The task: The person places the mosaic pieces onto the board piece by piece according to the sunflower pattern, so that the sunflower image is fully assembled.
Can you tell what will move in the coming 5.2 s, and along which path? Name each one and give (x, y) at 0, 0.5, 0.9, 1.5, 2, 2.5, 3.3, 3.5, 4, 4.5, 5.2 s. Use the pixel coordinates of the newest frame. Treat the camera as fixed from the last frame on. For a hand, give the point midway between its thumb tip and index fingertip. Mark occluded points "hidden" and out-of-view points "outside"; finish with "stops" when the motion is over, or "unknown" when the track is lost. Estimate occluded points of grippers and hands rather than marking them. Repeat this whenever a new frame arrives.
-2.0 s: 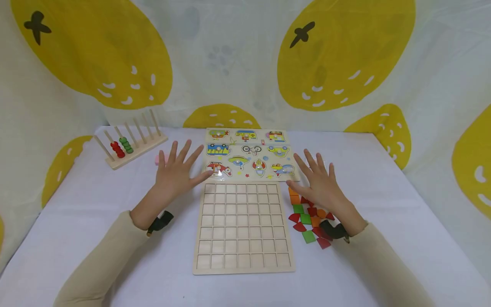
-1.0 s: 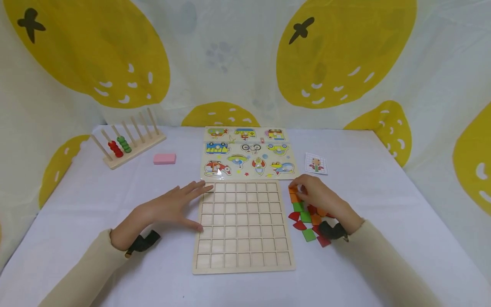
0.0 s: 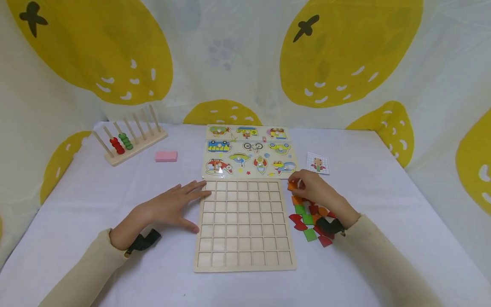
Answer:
orange square tile: (292, 186) (280, 185) (264, 184) (246, 195) stops
red triangle tile: (305, 198) (305, 198) (305, 198) (305, 198) (305, 198) (305, 198) (305, 198) (305, 197) (305, 197) (304, 197) (293, 196)
right hand: (295, 189) (283, 188) (267, 188) (249, 198) (248, 199) (256, 194) (293, 190) (301, 193) (306, 199) (306, 198) (295, 196)

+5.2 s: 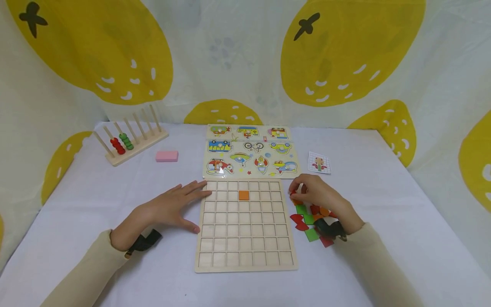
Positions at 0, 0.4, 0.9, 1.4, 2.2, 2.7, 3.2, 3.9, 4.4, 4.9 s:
red triangle tile: (294, 195) (279, 195) (263, 195) (256, 195) stops
right hand: (296, 196) (282, 197) (265, 199) (259, 199) (256, 198) (259, 199) (279, 197) (307, 200) (313, 203) (310, 203)

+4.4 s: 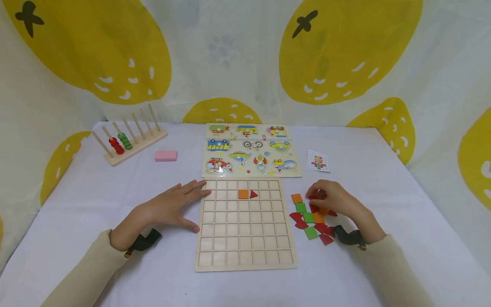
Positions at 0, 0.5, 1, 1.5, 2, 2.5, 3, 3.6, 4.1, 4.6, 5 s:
red triangle tile: (312, 200) (308, 198) (305, 198) (306, 197) (293, 196) (271, 197) (251, 197) (234, 195) stops
right hand: (312, 201) (310, 201) (308, 202) (308, 201) (295, 199) (274, 201) (253, 201) (236, 200) (237, 198) (237, 199) (248, 201)

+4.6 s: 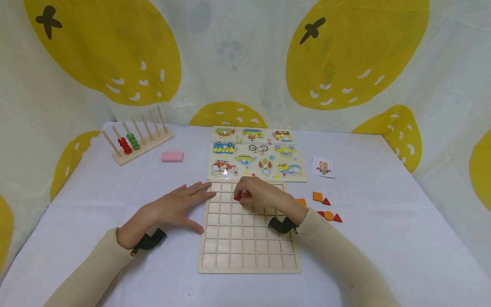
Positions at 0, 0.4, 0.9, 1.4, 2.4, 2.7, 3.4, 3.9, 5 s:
orange round tile: (329, 216) (329, 216) hidden hidden (327, 214) (323, 210) (316, 205) (312, 201) (266, 208)
right hand: (241, 201) (252, 203) (278, 198) (303, 205) (327, 217) (323, 214) (318, 209) (313, 205) (267, 213)

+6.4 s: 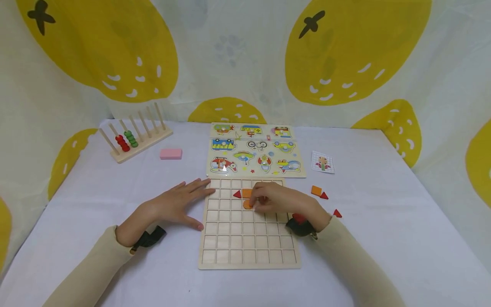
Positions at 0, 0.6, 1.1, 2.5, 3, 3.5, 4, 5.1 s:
orange square tile: hidden hidden (299, 198) (294, 196) (282, 199) (266, 204) (259, 204) (259, 204)
right hand: (259, 210) (288, 203) (303, 201) (296, 199) (284, 203) (271, 209) (265, 209) (282, 205)

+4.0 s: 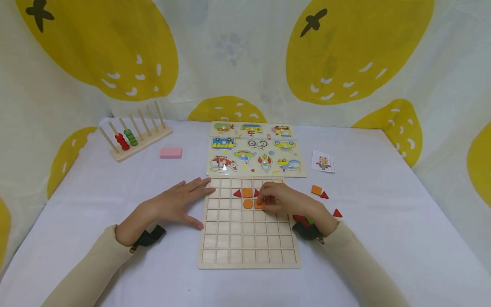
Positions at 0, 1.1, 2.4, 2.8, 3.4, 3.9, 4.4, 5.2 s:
orange square tile: (316, 190) (316, 190) (317, 190) (314, 192) (312, 193) (297, 196) (278, 197) (243, 200)
right hand: (265, 209) (282, 205) (318, 194) (316, 196) (313, 197) (299, 201) (279, 203) (241, 205)

